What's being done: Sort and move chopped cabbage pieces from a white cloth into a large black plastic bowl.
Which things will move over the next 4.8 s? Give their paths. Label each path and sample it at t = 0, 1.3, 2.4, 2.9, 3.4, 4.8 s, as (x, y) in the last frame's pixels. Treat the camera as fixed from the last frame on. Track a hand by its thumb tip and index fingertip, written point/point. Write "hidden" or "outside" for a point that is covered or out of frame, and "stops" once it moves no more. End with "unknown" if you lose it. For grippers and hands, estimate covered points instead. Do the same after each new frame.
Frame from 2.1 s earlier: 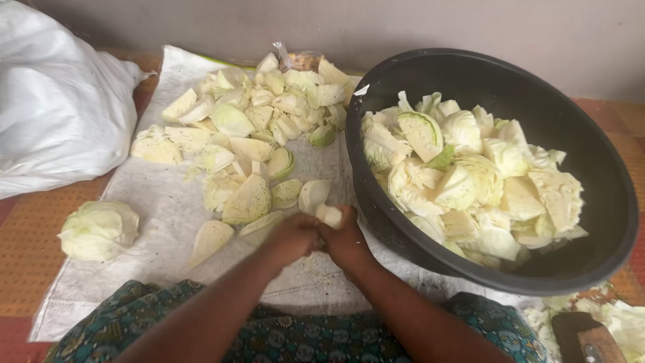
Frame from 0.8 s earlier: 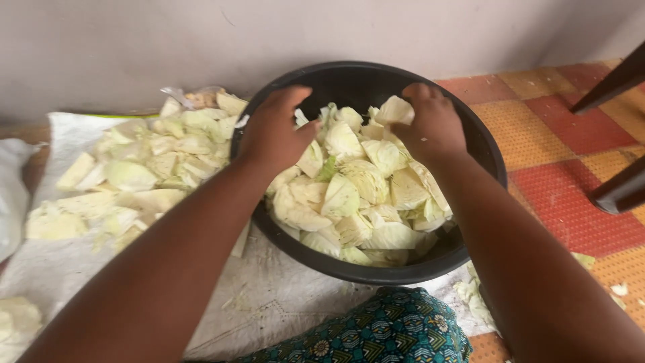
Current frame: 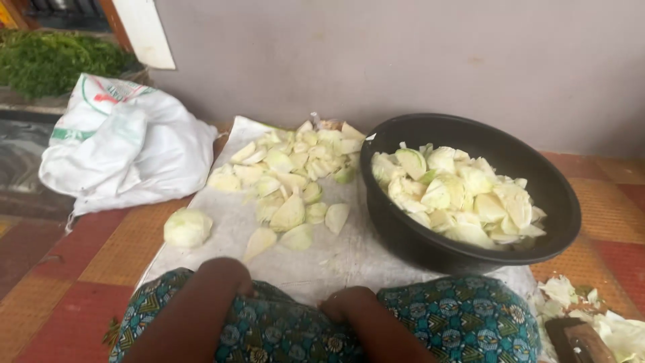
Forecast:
broad pale cabbage wedge: (337, 217) (322, 214) (457, 159) hidden hidden hidden
smooth leafy cabbage wedge: (297, 238) (297, 238) (297, 238) (297, 238) hidden (286, 247)
left hand: (250, 305)/(241, 294) (324, 221)/(318, 209) (431, 168)/(425, 138) (456, 223)/(455, 183) (365, 182)/(363, 158) (282, 261)/(289, 235)
right hand: (315, 314)/(327, 314) (322, 227)/(326, 230) (458, 158)/(467, 151) (514, 194)/(525, 200) (494, 207)/(507, 196) (291, 259)/(291, 236)

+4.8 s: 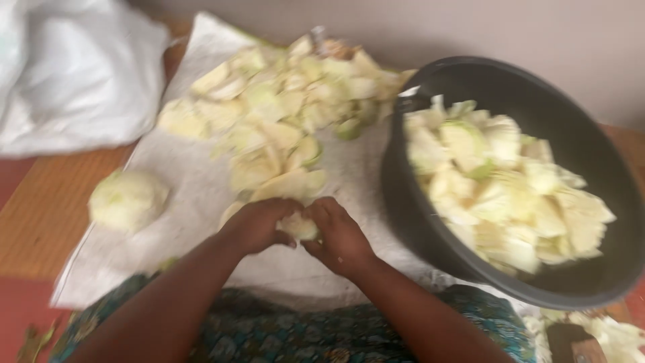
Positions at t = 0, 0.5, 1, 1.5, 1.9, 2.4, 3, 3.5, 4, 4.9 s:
smooth leafy cabbage wedge: (297, 226) (525, 151) (512, 145) (518, 153) stops
pointed cream cabbage wedge: (231, 213) (231, 213) (231, 213) (231, 213) (231, 213) (241, 216) (370, 172) (619, 150) hidden hidden
left hand: (292, 246)/(301, 208) (502, 164)/(510, 123) (508, 177)/(511, 147) (272, 116)/(262, 93) (221, 149)/(222, 146) (231, 218)/(230, 207) (363, 187)/(372, 153) (561, 188)/(585, 149) (545, 182)/(552, 154) (266, 198)/(246, 201)
right hand: (307, 246)/(307, 215) (509, 173)/(545, 148) (521, 158)/(535, 133) (529, 163)/(553, 149) (342, 196)/(341, 182) (240, 234)/(236, 193) (368, 195)/(386, 156) (611, 167)/outside (593, 171)/(610, 159) (304, 200)/(304, 177)

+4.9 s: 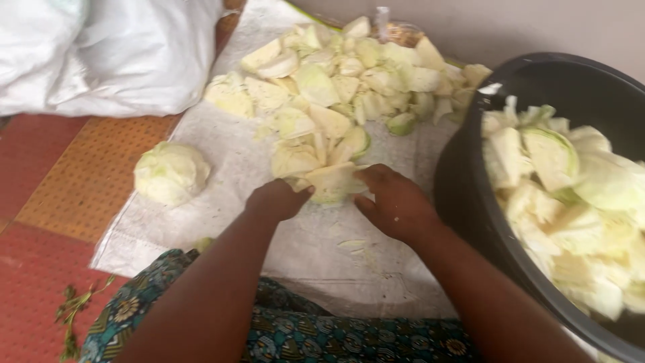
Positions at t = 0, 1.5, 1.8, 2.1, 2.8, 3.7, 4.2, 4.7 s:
large green-edged cabbage wedge: (334, 183) (628, 125) outside outside (559, 116) stops
flat triangular cabbage wedge: hidden hidden hidden hidden hidden (341, 164) (402, 155) outside
left hand: (312, 190)/(289, 190) outside/(640, 103) outside (628, 134)/(632, 77) (325, 141)/(311, 126) (318, 121)/(314, 118) (369, 128)/(388, 126) (644, 114)/(643, 122)
right hand: (357, 200)/(360, 175) outside outside outside outside (340, 159)/(351, 145) (405, 162)/(417, 152) outside

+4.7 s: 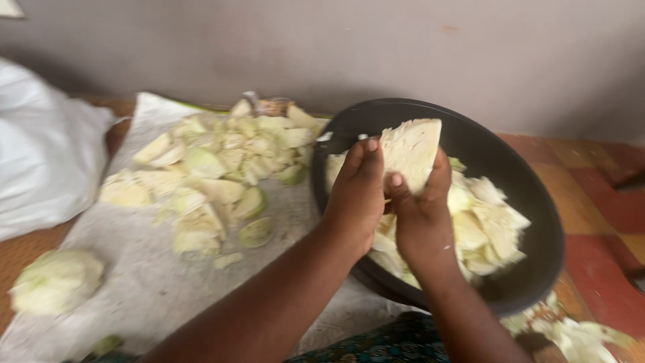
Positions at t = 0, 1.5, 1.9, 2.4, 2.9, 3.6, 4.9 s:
small round green cabbage piece: (256, 232) (256, 232) (256, 232) (256, 236) (286, 188) (496, 163) (426, 168)
left hand: (372, 143)/(391, 145) (157, 211)/(141, 201) (182, 210)/(179, 205) (204, 218)/(206, 215) (261, 187)/(274, 181) (417, 242)/(421, 211) (147, 222)/(131, 224)
right hand: (396, 175)/(420, 139) (354, 157)/(366, 121) (246, 242)/(236, 212) (251, 257)/(261, 227) (273, 209)/(297, 174) (473, 176)/(518, 161) (236, 249)/(242, 244)

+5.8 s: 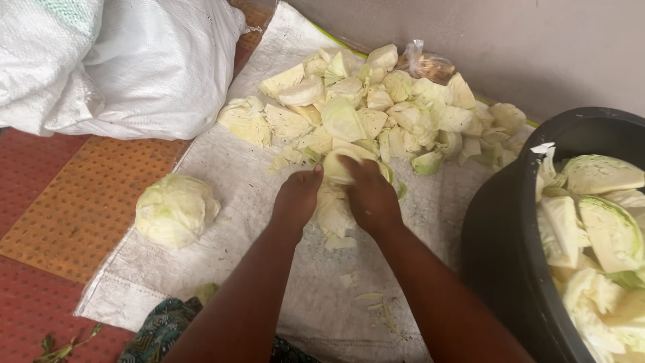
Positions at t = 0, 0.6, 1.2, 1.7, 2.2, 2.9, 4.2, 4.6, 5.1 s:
large black plastic bowl: (564, 237) (564, 237) (564, 237) (564, 237) (564, 237) (564, 237) (588, 280) (579, 278) outside
narrow cream cabbage chunk: hidden (340, 220) (303, 165) (328, 179) (325, 192) (350, 186) hidden hidden hidden
small yellow-green cabbage wedge: hidden (410, 240) (408, 242) (404, 242) (407, 250) (411, 261) stops
layered fan-shaped cabbage wedge: hidden (374, 233) (374, 233) (374, 233) (356, 244) (437, 310) hidden hidden hidden
left hand: (319, 166)/(316, 178) (344, 228)/(338, 175) (324, 179)/(300, 162) (345, 198)/(322, 183) (339, 215)/(316, 196) (371, 210)/(352, 183) (542, 222)/(501, 185) (506, 234)/(489, 238) outside/(555, 335)
right hand: (349, 194)/(340, 163) (415, 255)/(426, 234) (397, 259)/(425, 229) (391, 248)/(406, 221) (363, 259)/(379, 229) (436, 339)/(449, 290) outside outside/(560, 334) outside

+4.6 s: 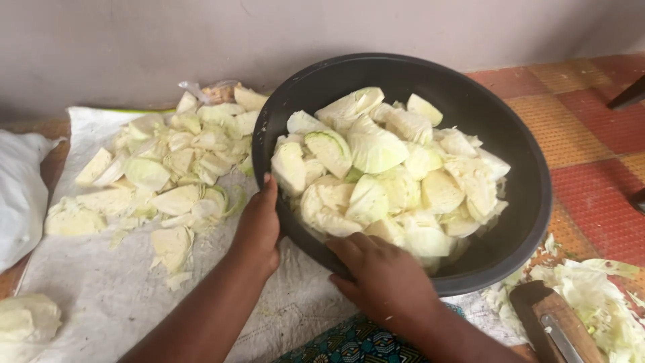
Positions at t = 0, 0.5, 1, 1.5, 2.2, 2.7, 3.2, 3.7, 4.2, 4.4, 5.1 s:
large black plastic bowl: (401, 173) (479, 163) (508, 176) (450, 184) stops
long cream cabbage wedge: hidden hidden hidden hidden hidden (185, 166) (199, 175) (188, 176) (194, 259) stops
left hand: (266, 178)/(285, 185) (388, 240)/(374, 234) (176, 265)/(187, 257) (75, 277)/(94, 266) (176, 145)/(158, 114) (197, 190)/(174, 160) (210, 197)/(187, 169) (196, 184)/(184, 164) (190, 265)/(180, 230) (140, 252)/(97, 251) (171, 263)/(97, 277)
right hand: (333, 284)/(327, 236) (510, 283)/(508, 257) (528, 296)/(548, 285) (450, 294)/(448, 273) (216, 120)/(225, 103) (239, 144)/(238, 129) (250, 237)/(258, 207) (255, 273)/(278, 226) (252, 273)/(275, 224) (261, 261)/(284, 217) (284, 193)/(295, 175)

